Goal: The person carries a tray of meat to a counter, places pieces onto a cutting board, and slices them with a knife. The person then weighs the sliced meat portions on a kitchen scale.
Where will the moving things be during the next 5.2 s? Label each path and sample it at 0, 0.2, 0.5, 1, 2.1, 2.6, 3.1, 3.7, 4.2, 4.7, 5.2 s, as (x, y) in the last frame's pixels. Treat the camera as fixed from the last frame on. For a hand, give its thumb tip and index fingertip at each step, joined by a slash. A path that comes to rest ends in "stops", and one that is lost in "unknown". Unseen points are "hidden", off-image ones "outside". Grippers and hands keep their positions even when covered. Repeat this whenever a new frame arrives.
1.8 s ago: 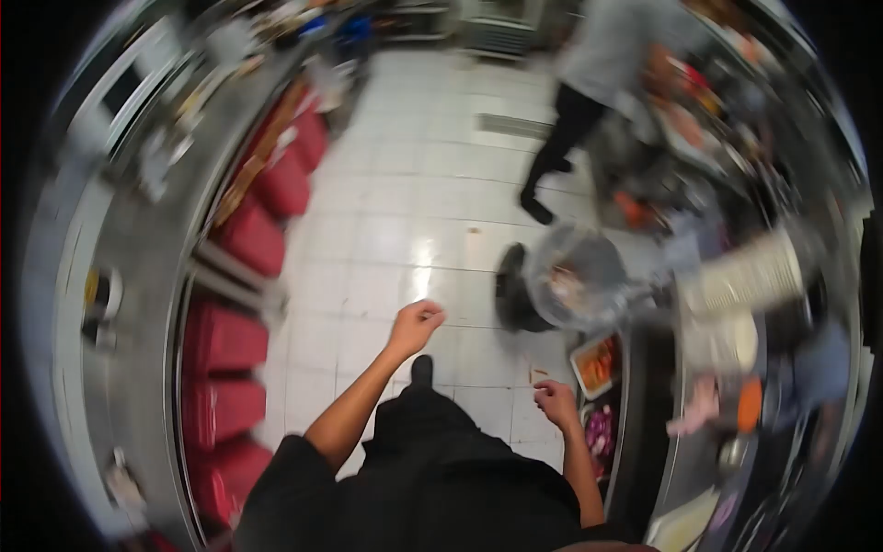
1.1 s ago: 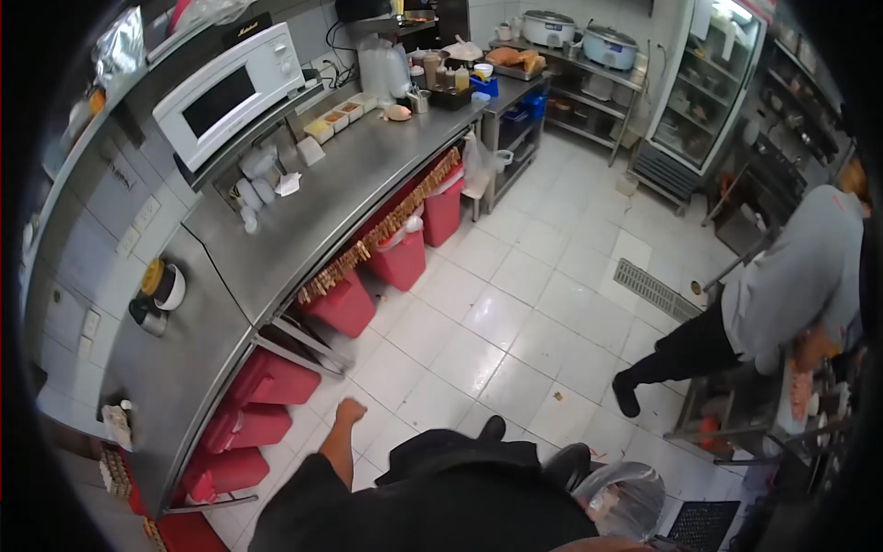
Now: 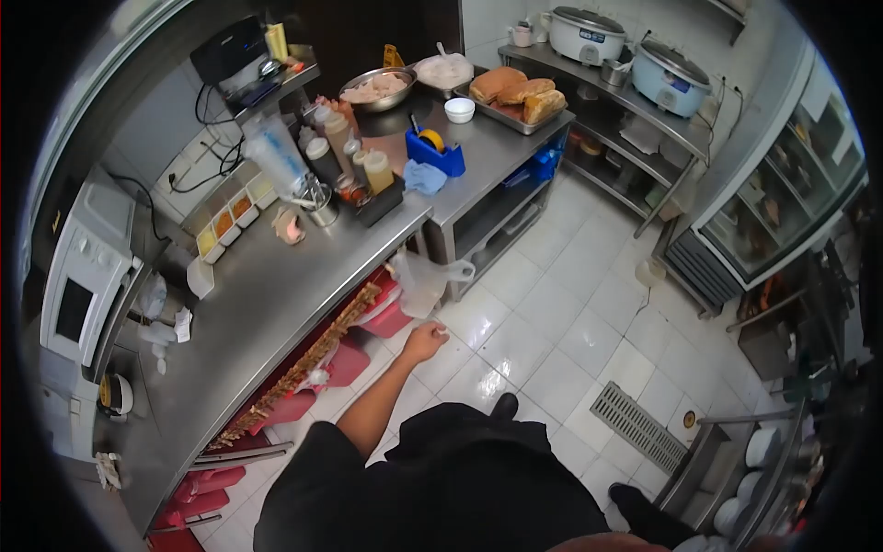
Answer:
metal tray of meat: (516, 101) (516, 101) (516, 101) (516, 101) (552, 124) (573, 184) (525, 275) (394, 493) outside outside outside
slab of pork belly: (497, 84) (497, 84) (497, 84) (497, 84) (536, 101) (554, 152) (492, 257) (342, 515) outside outside hidden
left hand: (446, 334)/(441, 326) (450, 318)/(446, 316) (499, 218)/(499, 221) (494, 114)/(495, 123) (531, 142)/(543, 150) (565, 215)/(578, 217) (518, 337)/(530, 328) outside/(414, 547) outside outside unknown
right hand: (561, 494)/(564, 498) (601, 403)/(603, 407) (614, 235)/(611, 237) (584, 105)/(583, 108) (559, 110)/(562, 118) (566, 151)/(570, 159) (502, 219)/(513, 224) (353, 441)/(371, 431) (273, 537)/(283, 531) outside unknown

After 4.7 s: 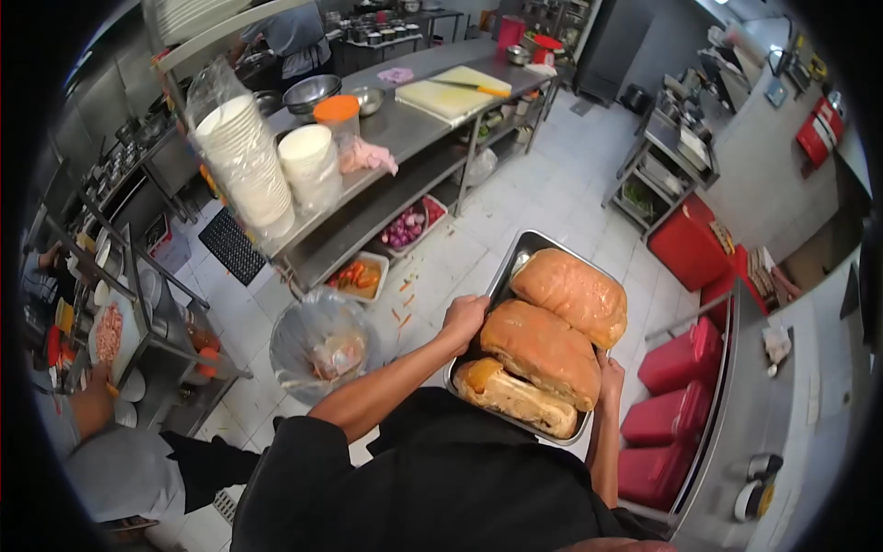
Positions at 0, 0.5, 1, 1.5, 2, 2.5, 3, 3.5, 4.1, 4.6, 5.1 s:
metal tray of meat: (538, 338) (482, 189) (430, 165) (421, 140) (425, 136) (418, 135) (417, 128) stops
small steel bowl: (364, 101) (364, 101) (364, 101) (359, 105) (430, 49) (538, 69) (532, 51) stops
yellow-handled knife: (472, 87) (472, 87) (472, 87) (472, 87) (472, 87) (472, 87) (472, 87) (479, 89) (478, 95) (486, 103) (489, 106)
slab of pork belly: (571, 294) (475, 144) (407, 130) (403, 107) (414, 98) (410, 97) (414, 93) (414, 93) (405, 97) (418, 80) (478, 44)
left hand: (486, 295)/(486, 312) (428, 183)/(436, 187) (391, 176)/(397, 177) (395, 163)/(402, 163) (387, 154)/(394, 156) (379, 150)/(380, 160) (452, 108)/(435, 121) (438, 81)/(419, 88) (385, 103)/(374, 124) (392, 88)/(380, 98) (459, 57)/(443, 50)
right hand: (601, 343)/(594, 362) (520, 162)/(527, 178) (444, 131)/(454, 140) (373, 99)/(378, 103) (447, 56)/(445, 57) (546, 81)/(545, 82) (535, 47)/(530, 50) (492, 91)/(486, 88) (497, 99)/(493, 94) (499, 102)/(493, 103) (502, 102)/(496, 106)

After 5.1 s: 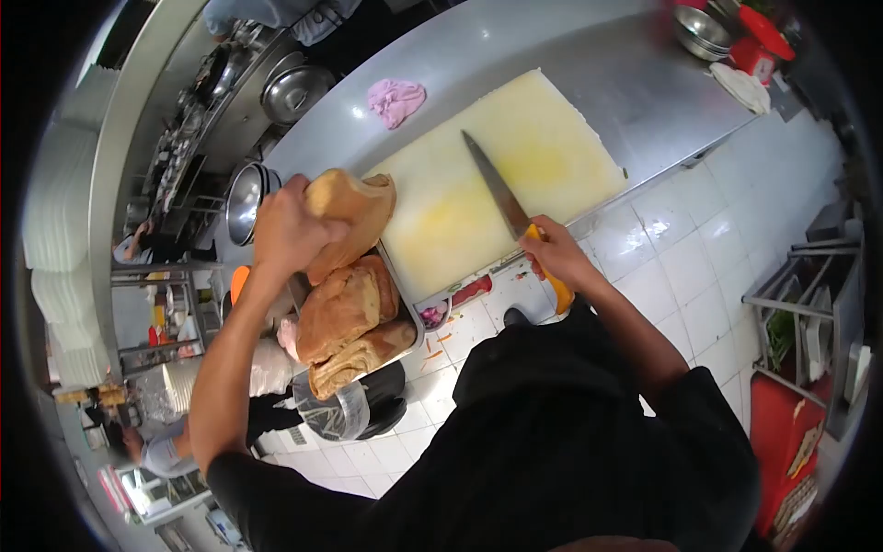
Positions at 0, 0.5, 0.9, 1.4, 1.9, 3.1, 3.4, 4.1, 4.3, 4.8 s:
yellow-handled knife: (515, 217) (595, 192) (609, 192) (618, 183) (613, 180) (587, 172) (594, 195) (601, 135) (618, 131) (584, 151)
slab of pork belly: (348, 221) (486, 141) (490, 163) (511, 160) stops
thin pork slice: hidden hidden hidden hidden hidden hidden (578, 144) (576, 107) (586, 113) (586, 113)
left hand: (337, 229)/(311, 201) (434, 142)/(419, 142) (438, 179)/(437, 184) (518, 131)/(500, 117) (538, 125)/(526, 115) (542, 130)/(533, 118) (544, 131)/(533, 119) (589, 174)/(580, 146) (580, 165)/(554, 133) (483, 180)/(441, 196)
right hand: (524, 240)/(524, 227) (626, 212)/(625, 201) (633, 212)/(637, 203) (628, 204)/(635, 203) (623, 193)/(629, 189) (591, 181)/(596, 178) (607, 202)/(610, 197) (619, 143)/(614, 140) (634, 141)/(629, 138) (610, 159)/(606, 150)

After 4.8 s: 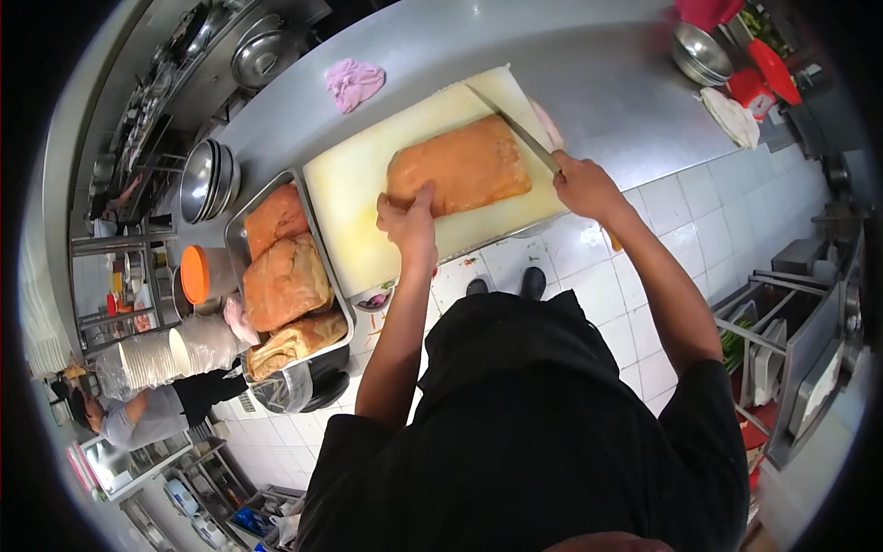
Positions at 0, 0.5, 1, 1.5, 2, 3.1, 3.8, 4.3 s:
yellow-handled knife: (544, 155) (567, 219) (539, 183) (535, 186) (564, 139) (566, 188) (552, 186) (548, 179)
slab of pork belly: (458, 167) (455, 147) (459, 148) (461, 151) (452, 150) (461, 150) (460, 156) (461, 157)
small pork trimming: hidden hidden hidden (517, 150) (559, 135) stops
left hand: (425, 182)/(384, 190) (425, 106)/(412, 90) (440, 106)/(416, 93) (441, 106)/(416, 93) (452, 95)/(394, 96) (473, 188)/(474, 141) (496, 121)/(486, 106) (498, 125)/(487, 109)
right hand: (563, 175)/(561, 164) (580, 256)/(584, 244) (564, 222)/(561, 206) (549, 214)/(548, 203) (578, 146)/(577, 144) (581, 225)/(584, 215) (565, 224)/(570, 215) (561, 199)/(564, 201)

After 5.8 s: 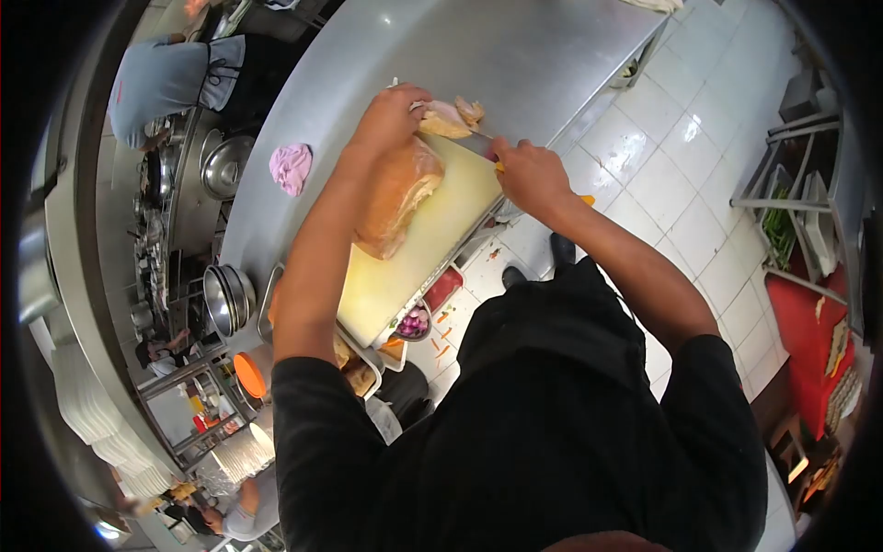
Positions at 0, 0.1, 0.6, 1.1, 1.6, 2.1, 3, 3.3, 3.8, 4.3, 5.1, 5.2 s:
yellow-handled knife: (479, 144) (483, 144) (481, 148) (470, 121) (460, 157) (515, 220) (530, 191) (534, 187) (511, 182) (423, 210) (415, 211) (407, 212)
slab of pork belly: (395, 193) (395, 193) (395, 193) (395, 193) (395, 185) (406, 178) (402, 177) (405, 180) (389, 183) (396, 182) (388, 187) (387, 187)
pork end slice: (441, 121) (444, 120) (452, 117) (471, 94) stops
left hand: (420, 112)/(430, 102) (421, 121)/(431, 109) (427, 98)/(429, 86) (354, 209)/(319, 186) (364, 209)/(336, 207) (365, 136)/(359, 112) (373, 215)/(414, 163) (383, 216)/(420, 149) (394, 179)/(344, 157) (365, 187)/(350, 181) (356, 169)/(355, 170) (355, 169)/(356, 172)
right hand: (504, 166)/(502, 149) (503, 167)/(504, 151) (495, 168)/(498, 155) (481, 131)/(486, 135) (477, 172)/(479, 160) (539, 258)/(544, 243) (552, 220)/(553, 204) (561, 217)/(561, 201) (537, 212)/(538, 197) (444, 228)/(447, 209) (434, 226)/(442, 213) (424, 225)/(433, 216)

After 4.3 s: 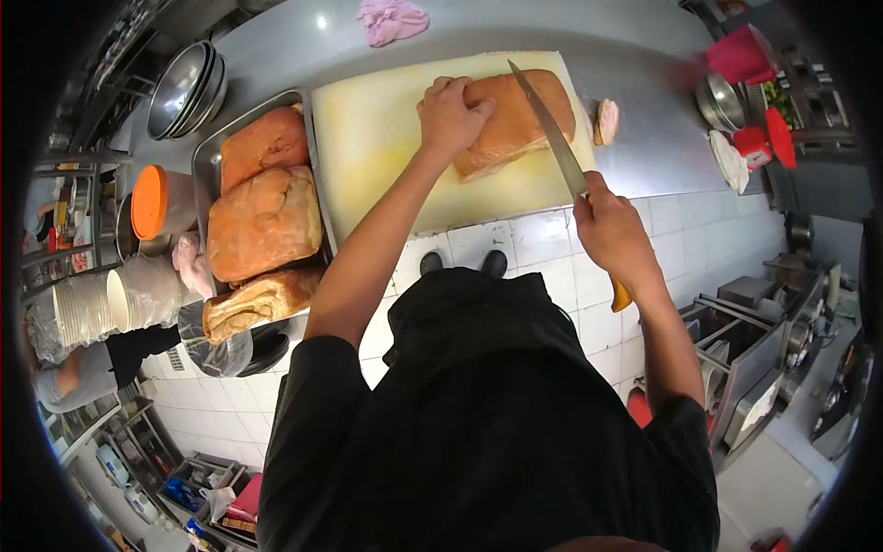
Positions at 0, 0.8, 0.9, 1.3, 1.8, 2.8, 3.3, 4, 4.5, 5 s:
yellow-handled knife: (571, 172) (564, 167) (563, 163) (550, 140) (550, 139) (540, 144) (538, 142) (537, 153) (541, 156) (562, 230)
slab of pork belly: (508, 121) (502, 119) (502, 119) (501, 117) (508, 123) (508, 123) (508, 123) (508, 123) (511, 123) (486, 114)
left hand: (489, 101)/(467, 82) (499, 82)/(488, 80) (500, 81)/(488, 82) (498, 84)/(489, 84) (568, 52)/(573, 49) (555, 44)/(561, 46) (551, 43)/(558, 43) (545, 47)/(557, 45) (540, 87)/(537, 62) (514, 144)/(511, 118)
right hand: (583, 202)/(589, 190) (578, 193)/(585, 189) (579, 187)/(584, 187) (569, 164)/(568, 160) (567, 169)/(560, 147) (551, 179)/(552, 164) (550, 176)/(550, 165) (546, 180)/(543, 169) (543, 184)/(543, 168) (570, 268)/(574, 251)

